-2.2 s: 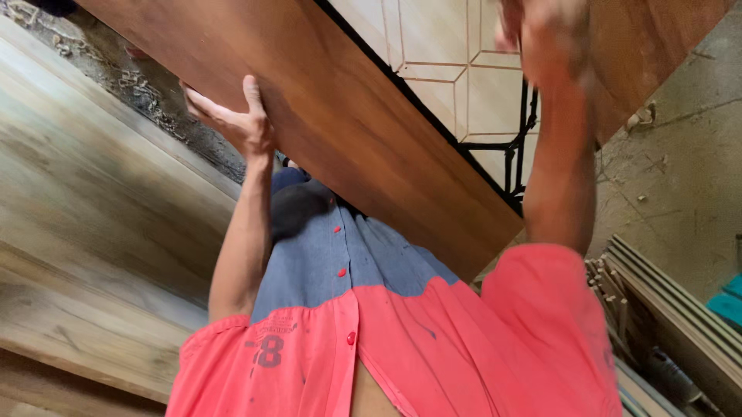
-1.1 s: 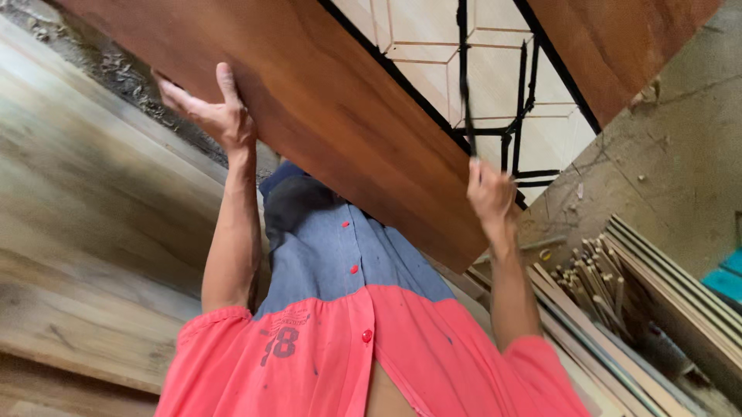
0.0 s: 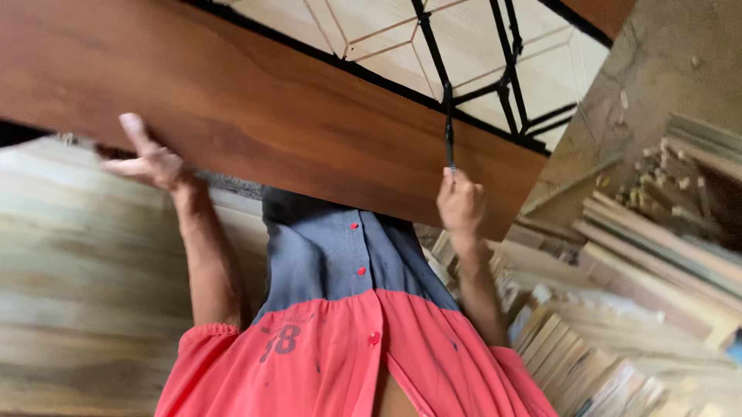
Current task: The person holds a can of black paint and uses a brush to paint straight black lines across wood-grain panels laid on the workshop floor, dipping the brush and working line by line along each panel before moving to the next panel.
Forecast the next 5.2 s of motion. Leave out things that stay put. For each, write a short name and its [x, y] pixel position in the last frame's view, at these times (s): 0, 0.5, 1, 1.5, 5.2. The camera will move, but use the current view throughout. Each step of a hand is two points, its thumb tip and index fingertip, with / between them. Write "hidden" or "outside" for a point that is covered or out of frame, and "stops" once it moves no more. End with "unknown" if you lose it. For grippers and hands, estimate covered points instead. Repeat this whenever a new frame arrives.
thin paint-covered brush: [449, 133] [444, 142] [512, 97] [545, 86] hidden
left hand: [123, 116]/[98, 137] [112, 119]/[80, 139] [133, 136]/[94, 152] [139, 137]/[104, 151] [234, 107]/[212, 80]
right hand: [446, 171]/[447, 178] [419, 170]/[416, 184] [479, 112]/[489, 128] [520, 97]/[532, 103] unknown

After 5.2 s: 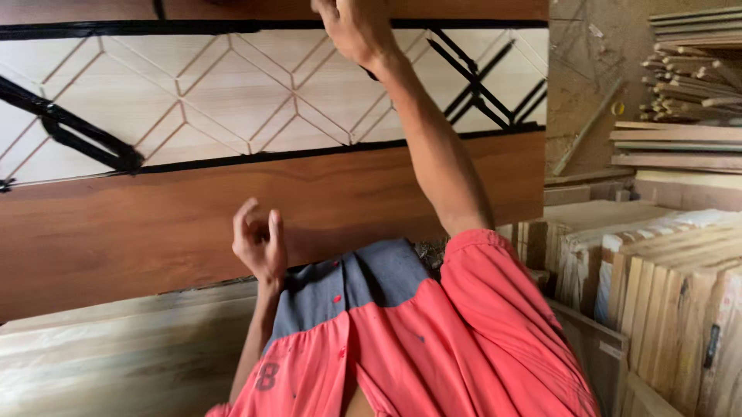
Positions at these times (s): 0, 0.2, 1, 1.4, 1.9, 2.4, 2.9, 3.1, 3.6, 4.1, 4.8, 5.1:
thin paint-covered brush: hidden hidden [478, 87] [498, 63] [503, 58] [502, 53] [477, 43] [516, 78] [481, 52] [490, 57] [514, 78] [494, 60]
left hand: [275, 207]/[252, 195] [303, 226]/[290, 215] [299, 233]/[293, 231] [299, 233]/[295, 235] [282, 230]/[277, 232] [237, 235]/[223, 238] [253, 228]/[216, 270] [262, 229]/[218, 268] [261, 234]/[219, 270] [264, 231]/[224, 265] [264, 233]/[234, 268] [283, 237]/[255, 268]

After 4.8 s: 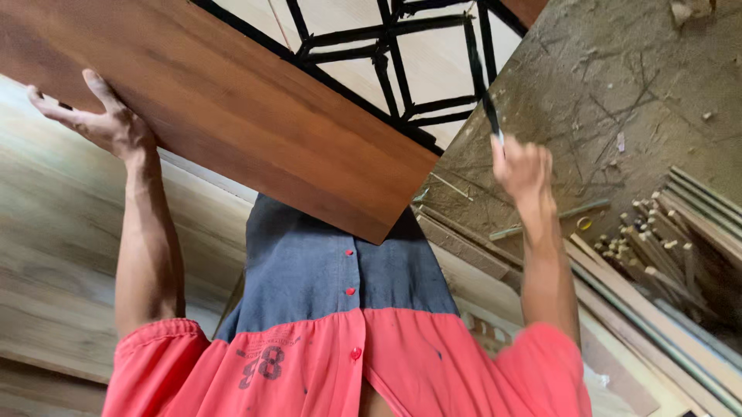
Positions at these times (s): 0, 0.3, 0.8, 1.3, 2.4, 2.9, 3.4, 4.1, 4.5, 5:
thin paint-covered brush: [490, 112] [478, 73] [479, 72] [481, 69] [517, 103] [557, 105] outside outside outside outside
left hand: [87, 69]/[19, 82] [111, 90]/[51, 100] [155, 104]/[90, 112] [70, 88]/[57, 101] [21, 67]/[32, 64] [25, 56]/[39, 56] [70, 53]/[66, 65] [144, 82]/[130, 88] [127, 75]/[110, 83] [93, 62]/[73, 67]
right hand: [498, 141]/[503, 157] [473, 112]/[472, 130] [459, 99]/[462, 122] [450, 89]/[450, 117] [502, 131]/[506, 154] [550, 143]/[539, 152] outside outside outside unknown

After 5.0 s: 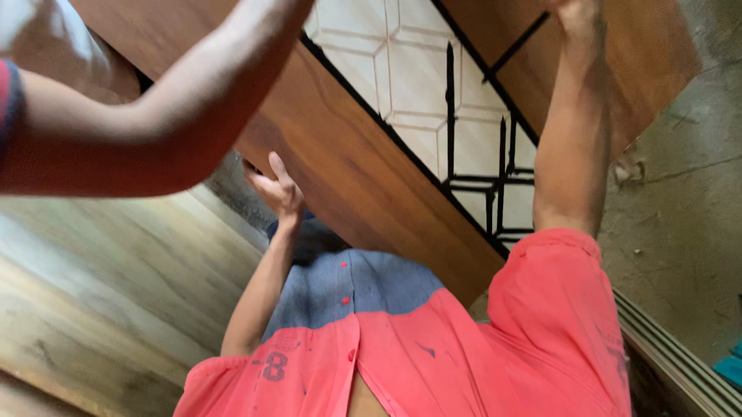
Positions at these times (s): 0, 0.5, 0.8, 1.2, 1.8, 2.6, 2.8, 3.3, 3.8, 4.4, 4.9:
thin paint-covered brush: outside [480, 50] [470, 84] [469, 65] [492, 104] [464, 147] [461, 153] [469, 186] [466, 182] [445, 172] [492, 129]
left hand: [273, 152]/[243, 146] [258, 144]/[237, 141] [257, 142]/[238, 139] [265, 141]/[240, 138] [294, 152]/[261, 149] [321, 168]/[281, 158] [318, 170]/[286, 159] [311, 173]/[278, 161] [294, 163]/[261, 150] [288, 173]/[257, 158] [310, 178]/[271, 166]

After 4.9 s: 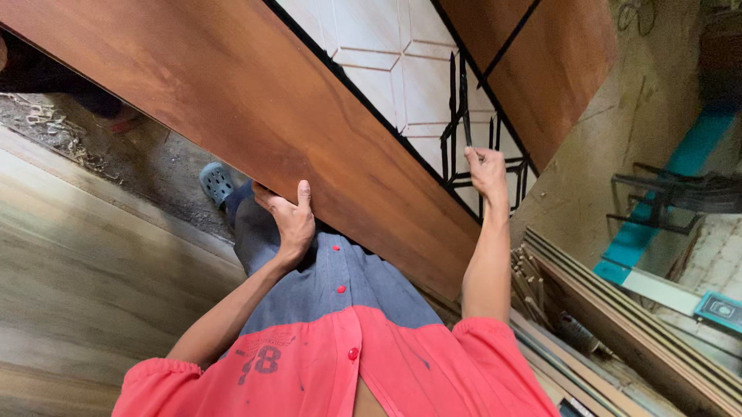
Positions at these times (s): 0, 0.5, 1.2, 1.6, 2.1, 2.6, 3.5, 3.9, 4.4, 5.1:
thin paint-covered brush: [466, 118] outside hidden hidden [453, 132] [442, 109] [469, 112] [431, 107] [448, 101] [452, 97]
left hand: [304, 183]/[257, 174] [306, 184]/[258, 177] [297, 193]/[273, 186] [281, 176]/[263, 167] [254, 162]/[223, 147] [229, 161]/[196, 160] [223, 171]/[182, 167] [214, 167]/[177, 165] [216, 168]/[181, 164] [260, 162]/[252, 164]
right hand: [464, 144]/[468, 156] outside unknown

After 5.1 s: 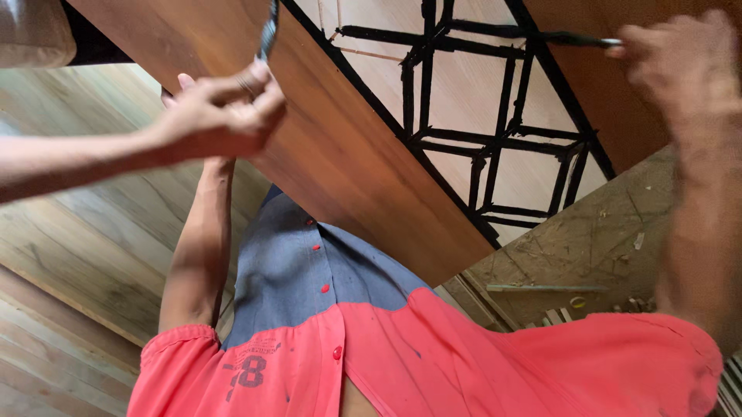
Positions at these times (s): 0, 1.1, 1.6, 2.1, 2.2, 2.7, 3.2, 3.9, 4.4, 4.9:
thin paint-covered brush: [568, 38] [522, 84] [601, 21] outside outside hidden hidden [441, 39] [470, 44] [386, 108]
left hand: [223, 71]/[196, 67] [329, 7]/[319, 1] [217, 64]/[215, 56] [190, 62]/[190, 57] [197, 63]/[189, 58] [183, 55]/[184, 43] [190, 45]/[177, 41] [186, 64]/[182, 44] [179, 62]/[175, 52] [219, 80]/[206, 73]
right hand: [634, 58]/[641, 54] [500, 113]/[502, 130] [605, 33]/[624, 64] outside outside outside outside [483, 61]/[502, 80] [511, 58]/[542, 66] [382, 147]/[391, 165]

